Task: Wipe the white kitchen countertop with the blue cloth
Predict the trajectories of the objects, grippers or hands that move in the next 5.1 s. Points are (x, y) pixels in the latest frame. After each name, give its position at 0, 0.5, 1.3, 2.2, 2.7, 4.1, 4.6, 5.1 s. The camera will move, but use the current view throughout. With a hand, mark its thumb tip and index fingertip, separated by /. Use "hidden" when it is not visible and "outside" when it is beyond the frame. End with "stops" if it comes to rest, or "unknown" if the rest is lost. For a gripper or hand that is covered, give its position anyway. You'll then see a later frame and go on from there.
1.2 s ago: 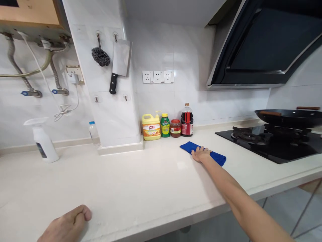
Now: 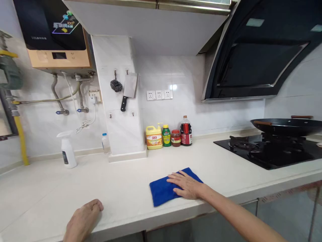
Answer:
blue cloth: (174, 186) (182, 181) (177, 177) (234, 181) (209, 168) (184, 197) (222, 177) (200, 168)
right hand: (174, 191)/(166, 181) (177, 174)/(183, 169) (166, 167)/(175, 164) (214, 171)/(215, 165) (195, 161)/(202, 158) (168, 190)/(165, 181) (210, 166)/(208, 161) (193, 160)/(195, 157)

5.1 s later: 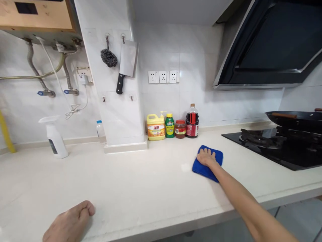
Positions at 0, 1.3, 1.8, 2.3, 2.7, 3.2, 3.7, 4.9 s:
blue cloth: (208, 163) (177, 201) (228, 196) (224, 196) (162, 203) (145, 180) (180, 170) (211, 180)
right hand: (200, 154)/(202, 151) (163, 193)/(156, 177) (212, 182)/(203, 170) (206, 184)/(201, 171) (145, 192)/(146, 177) (134, 171)/(137, 165) (171, 162)/(173, 156) (202, 188)/(197, 175)

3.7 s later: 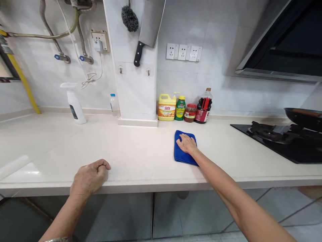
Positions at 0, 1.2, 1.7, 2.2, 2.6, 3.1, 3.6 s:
blue cloth: (186, 148) (215, 158) (207, 157) (179, 159) (162, 156) (153, 158) (154, 159)
right hand: (178, 140)/(180, 136) (206, 162)/(202, 153) (189, 162)/(191, 152) (160, 163)/(164, 151) (141, 161)/(146, 152) (131, 169)/(133, 157) (143, 159)/(139, 154)

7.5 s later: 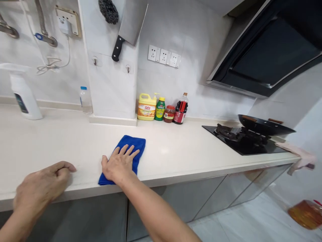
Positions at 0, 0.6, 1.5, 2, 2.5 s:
blue cloth: (124, 159) (163, 163) (162, 168) (161, 170) (161, 166)
right hand: (103, 157)/(120, 148) (154, 163)/(151, 155) (150, 173)/(152, 161) (159, 232)/(150, 212) outside

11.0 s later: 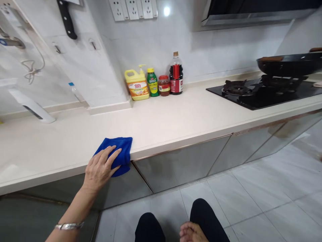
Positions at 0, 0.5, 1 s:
blue cloth: (114, 155) (102, 159) (102, 159)
left hand: (118, 160)/(120, 149) (111, 164)/(107, 152) (115, 163)/(107, 151)
right hand: (182, 227)/(181, 231) (175, 234)/(176, 236) (173, 239)/(173, 241)

